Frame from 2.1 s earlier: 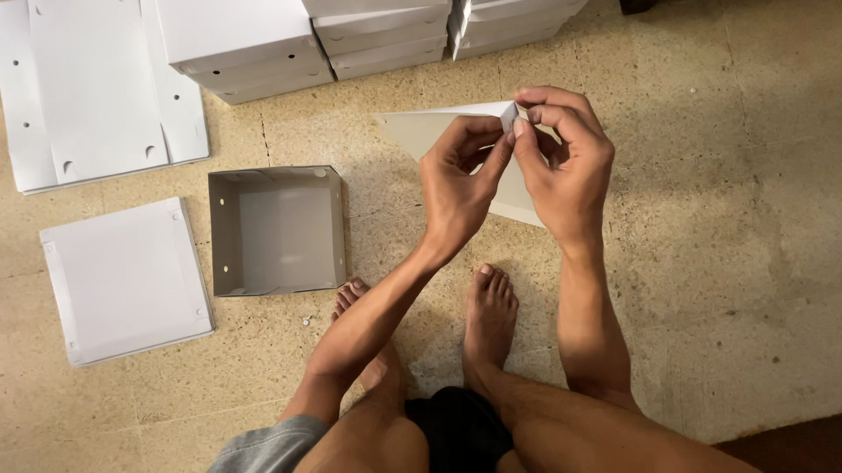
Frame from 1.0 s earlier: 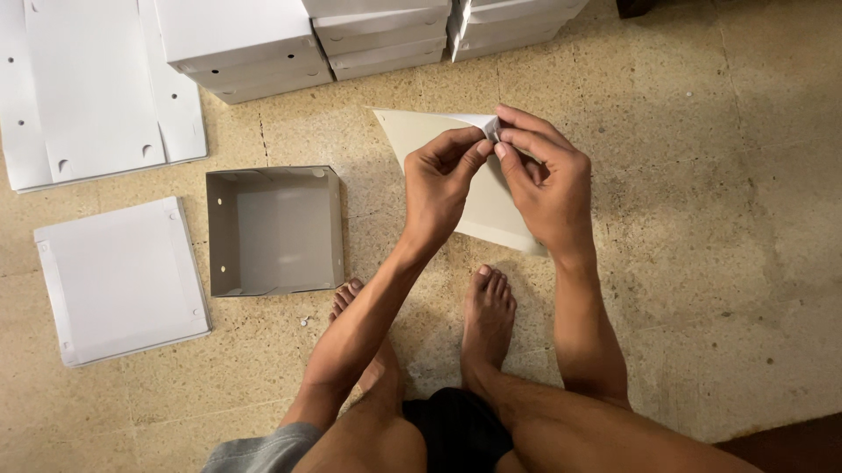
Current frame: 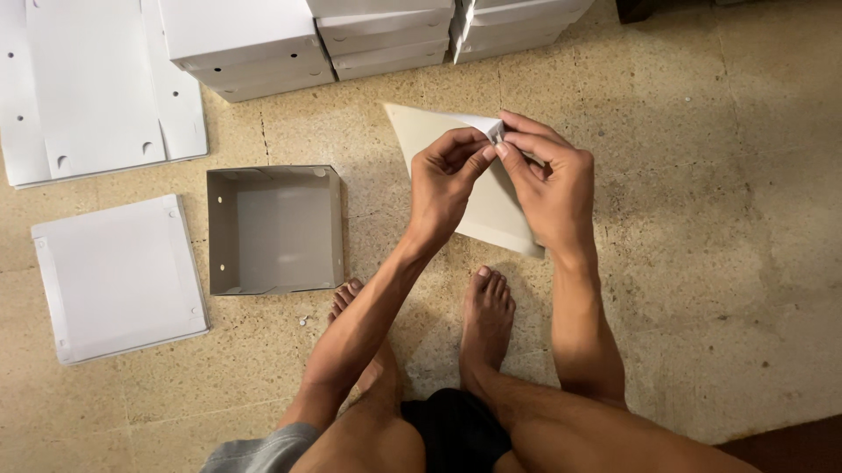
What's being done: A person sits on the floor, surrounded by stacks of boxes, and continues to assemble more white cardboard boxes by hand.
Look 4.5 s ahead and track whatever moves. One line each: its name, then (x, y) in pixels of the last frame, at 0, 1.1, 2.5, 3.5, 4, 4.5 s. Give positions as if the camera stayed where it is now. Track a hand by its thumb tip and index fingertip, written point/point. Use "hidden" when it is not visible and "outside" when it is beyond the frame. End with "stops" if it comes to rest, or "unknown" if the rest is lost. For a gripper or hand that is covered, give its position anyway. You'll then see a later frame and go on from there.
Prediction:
white and gray cardboard lid sheet: (471, 179) (471, 169) (466, 162) (454, 145) (456, 158) (450, 157)
left hand: (496, 147)/(492, 135) (484, 132)/(490, 133) (496, 136)/(490, 123) (490, 134)/(489, 126) (491, 138)/(493, 131) (480, 135)/(482, 132)
right hand: (497, 145)/(497, 140) (498, 141)/(497, 130) (502, 133)/(497, 131) (499, 129)/(499, 123) (503, 132)/(502, 130) (491, 133)/(490, 130)

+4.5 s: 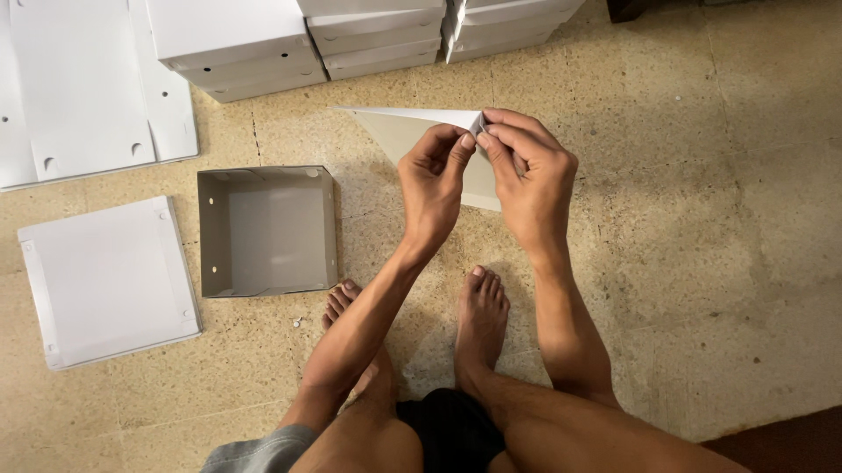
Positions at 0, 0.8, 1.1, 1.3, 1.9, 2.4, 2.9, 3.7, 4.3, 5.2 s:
white and gray cardboard lid sheet: (442, 158) (443, 161) (442, 160) (447, 170) (445, 170) (443, 170) (439, 161) (439, 169) (434, 188) (427, 246)
right hand: (483, 133)/(482, 130) (488, 136)/(487, 129) (487, 135)/(489, 133) (485, 136)/(490, 133) (489, 142)/(486, 134) (480, 140)/(476, 133) (479, 137)/(476, 127) (486, 139)/(483, 135) (491, 140)/(480, 147) (474, 171)/(496, 148)

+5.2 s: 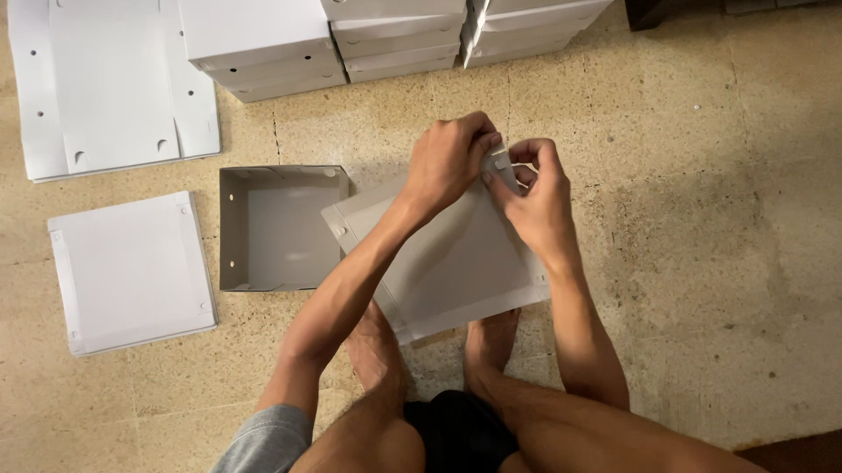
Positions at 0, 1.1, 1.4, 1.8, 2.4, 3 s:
left hand: (498, 138)/(491, 141) (452, 155)/(456, 156) (458, 162)/(465, 166) (466, 176)/(474, 174) (471, 176)/(475, 174) (487, 172)/(476, 164)
right hand: (489, 174)/(513, 152) (468, 168)/(467, 170) (477, 169)/(474, 171) (482, 169)/(481, 172) (480, 169)/(477, 171) (491, 172)/(492, 173)

